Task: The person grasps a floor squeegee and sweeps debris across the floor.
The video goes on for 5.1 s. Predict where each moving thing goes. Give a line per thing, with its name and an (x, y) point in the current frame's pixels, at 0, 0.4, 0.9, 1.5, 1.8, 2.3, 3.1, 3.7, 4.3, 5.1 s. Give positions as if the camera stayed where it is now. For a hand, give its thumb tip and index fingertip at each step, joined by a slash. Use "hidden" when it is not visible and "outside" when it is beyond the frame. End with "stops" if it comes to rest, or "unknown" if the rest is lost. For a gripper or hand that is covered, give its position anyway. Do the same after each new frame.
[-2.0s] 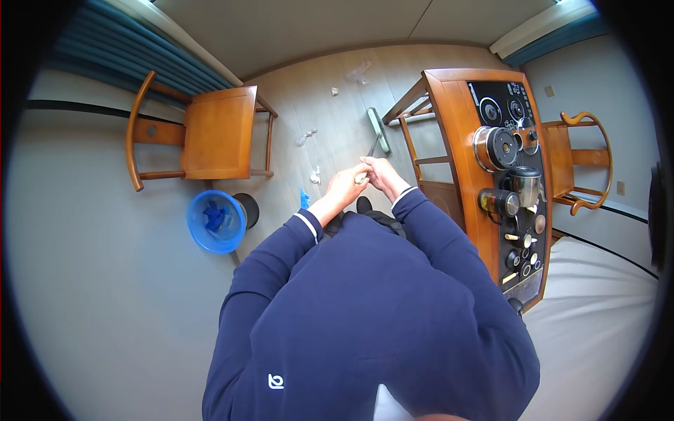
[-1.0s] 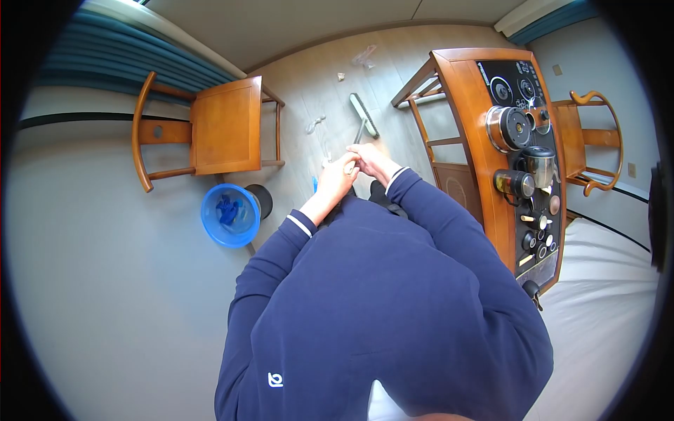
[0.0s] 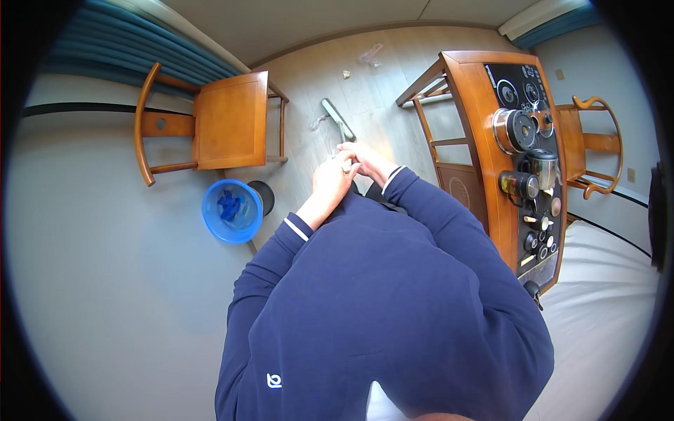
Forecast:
green floor squeegee: (339, 121) (345, 109) (400, 79) (411, 49) (409, 46) (392, 37) (344, 23) (333, 8) (401, 14) (428, 13)
left hand: (358, 166)/(354, 157) (374, 154)/(370, 147) (386, 112)/(389, 104) (399, 73)/(399, 67) (395, 69)/(393, 63) (385, 61)/(382, 56) (354, 45)/(351, 40) (363, 32)/(362, 27) (385, 25)/(387, 22) (412, 9)/(413, 9)
right hand: (340, 146)/(339, 149) (355, 133)/(354, 138) (379, 101)/(376, 103) (387, 72)/(389, 73) (383, 69)/(383, 69) (371, 64)/(372, 64) (339, 51)/(341, 51) (351, 28)/(352, 32) (384, 37)/(384, 36) (404, 26)/(405, 27)

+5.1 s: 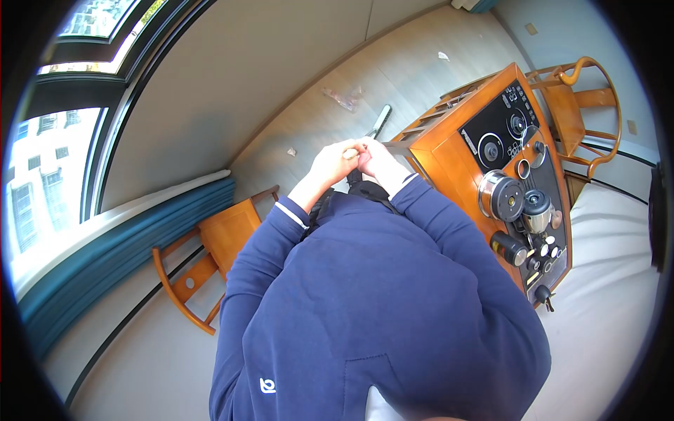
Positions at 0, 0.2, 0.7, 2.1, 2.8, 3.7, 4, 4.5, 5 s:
green floor squeegee: (379, 122) (380, 117) (373, 104) (329, 56) (393, 91) (366, 71) (352, 63) (330, 50) (387, 57)
clear pinkish plastic wrapper: (342, 98) (342, 98) (342, 98) (300, 65) (310, 95) stops
left hand: (358, 158)/(360, 151) (357, 152)/(359, 145) (357, 141)/(360, 137) (344, 111)/(347, 104) (362, 110)/(365, 105) (340, 99)/(342, 92) (337, 96)/(336, 89) (340, 93)/(340, 88) (358, 85)/(362, 81)
right hand: (357, 140)/(359, 139) (355, 137)/(357, 136) (355, 127)/(358, 128) (344, 97)/(341, 99) (366, 105)/(368, 107) (343, 93)/(345, 94) (335, 90)/(337, 92) (338, 79)/(334, 83) (366, 80)/(364, 82)

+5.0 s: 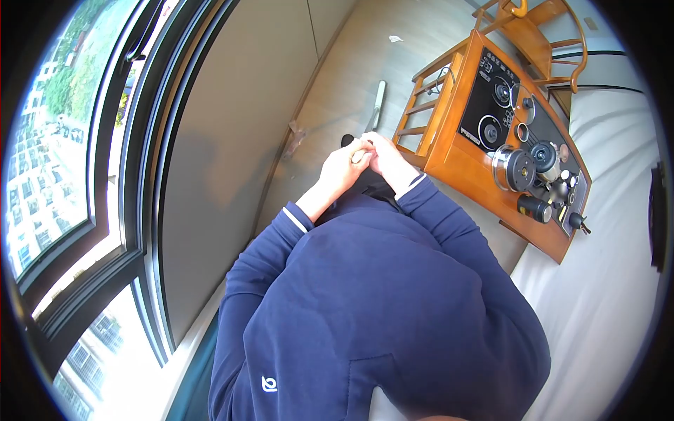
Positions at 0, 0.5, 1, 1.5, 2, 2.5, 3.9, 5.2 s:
green floor squeegee: (377, 107) (407, 90) (397, 82) (381, 70) (363, 60) (364, 47) (400, 14) outside
left hand: (369, 157)/(370, 150) (379, 122)/(381, 118) (373, 111)/(372, 106) (364, 105)/(362, 101) (363, 97)/(359, 94) (388, 86)/(384, 82) (384, 29)/(384, 26) outside
right hand: (364, 135)/(364, 138) (377, 111)/(380, 111) (365, 104)/(366, 103) (354, 95)/(357, 96) (347, 91)/(350, 91) (368, 77)/(367, 80) (378, 33)/(379, 33) outside/(381, 3)

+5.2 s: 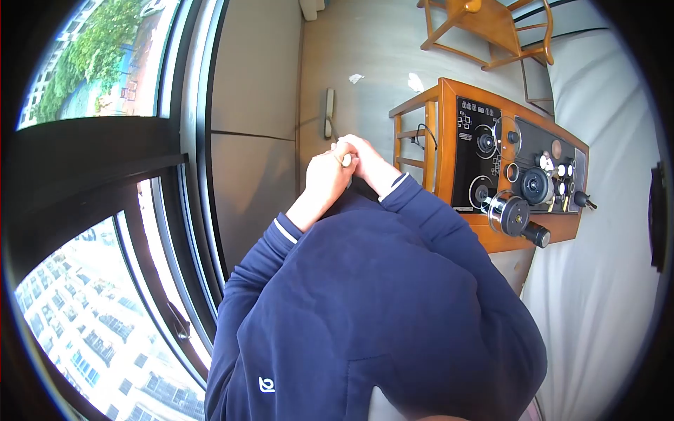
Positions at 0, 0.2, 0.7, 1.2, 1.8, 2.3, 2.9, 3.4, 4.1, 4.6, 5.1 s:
green floor squeegee: (330, 114) (362, 96) (403, 70) (400, 59) (384, 49) (353, 40) (384, 35) (419, 44) (399, 14) outside outside
small white paper scrap: (356, 78) (356, 78) (356, 78) (356, 78) (356, 78) (345, 32) (312, 75) stops
left hand: (357, 159)/(353, 152) (368, 143)/(366, 136) (391, 92)/(388, 89) (388, 81)/(385, 77) (372, 78)/(370, 73) (370, 72)/(365, 68) (391, 65)/(387, 60) (403, 57)/(400, 56) (383, 26)/(385, 23) (380, 14)/(379, 11) (388, 10)/(381, 7)
right hand: (344, 136)/(342, 142) (357, 124)/(356, 127) (380, 88)/(380, 89) (374, 82)/(374, 82) (360, 76)/(361, 76) (350, 70)/(352, 71) (372, 63)/(371, 65) (393, 58)/(393, 59) (375, 31)/(376, 32) (368, 19)/(366, 21) (372, 5)/(371, 10)

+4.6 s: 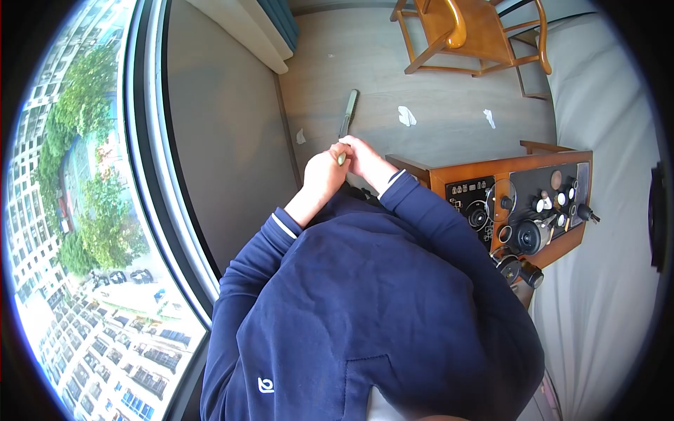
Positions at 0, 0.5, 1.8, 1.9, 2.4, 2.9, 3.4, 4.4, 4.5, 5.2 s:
green floor squeegee: (349, 114) (318, 106) (447, 122) (448, 123) (451, 118) (446, 107) (436, 94) (479, 136) (476, 139) (461, 129)
large crumpled white tissue: (406, 116) (406, 116) (406, 116) (406, 116) (406, 116) (405, 110) (394, 96) (388, 90) stops
left hand: (350, 160)/(349, 153) (359, 155)/(350, 149) (416, 134)/(420, 134) (418, 133)/(422, 133) (423, 130)/(428, 129) (420, 121)/(423, 118) (420, 119)/(419, 114) (439, 134)/(442, 134) (436, 136)/(439, 136) (426, 129)/(428, 130)
right hand: (340, 140)/(338, 143) (340, 132)/(340, 139) (415, 125)/(413, 125) (417, 125)/(415, 126) (418, 121)/(418, 123) (409, 112)/(406, 112) (402, 106)/(400, 107) (431, 127)/(430, 128) (433, 129)/(428, 130) (429, 126)/(424, 126)

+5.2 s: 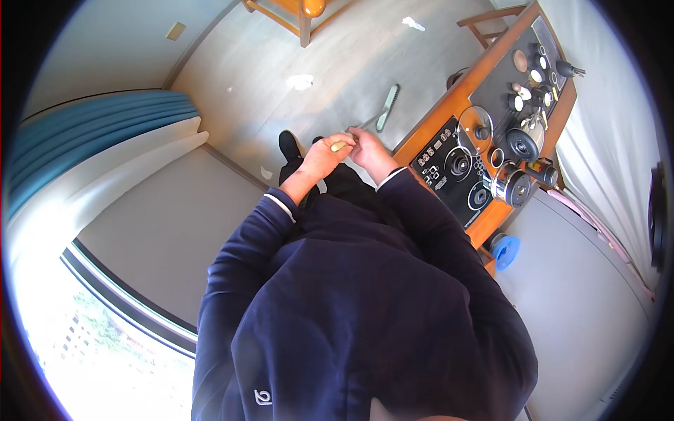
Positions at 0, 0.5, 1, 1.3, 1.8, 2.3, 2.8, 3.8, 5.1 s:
green floor squeegee: (385, 109) (366, 103) (341, 100) (324, 98) (296, 95) (270, 92) (316, 84) (432, 101) (408, 63)
large crumpled white tissue: (300, 82) (300, 82) (300, 82) (300, 82) (300, 82) (279, 79) (270, 76) hidden hidden
left hand: (350, 149)/(352, 147) (325, 146)/(328, 140) (299, 148)/(301, 140) (283, 149)/(285, 142) (261, 147)/(263, 140) (256, 146)/(256, 139) (280, 137)/(285, 129) (389, 107)/(393, 106) (362, 74)/(365, 72)
right hand: (353, 126)/(349, 129) (328, 123)/(325, 126) (304, 122)/(301, 127) (290, 122)/(286, 126) (269, 119)/(265, 124) (262, 118)/(254, 125) (291, 108)/(286, 111) (389, 100)/(383, 102) (361, 67)/(357, 70)

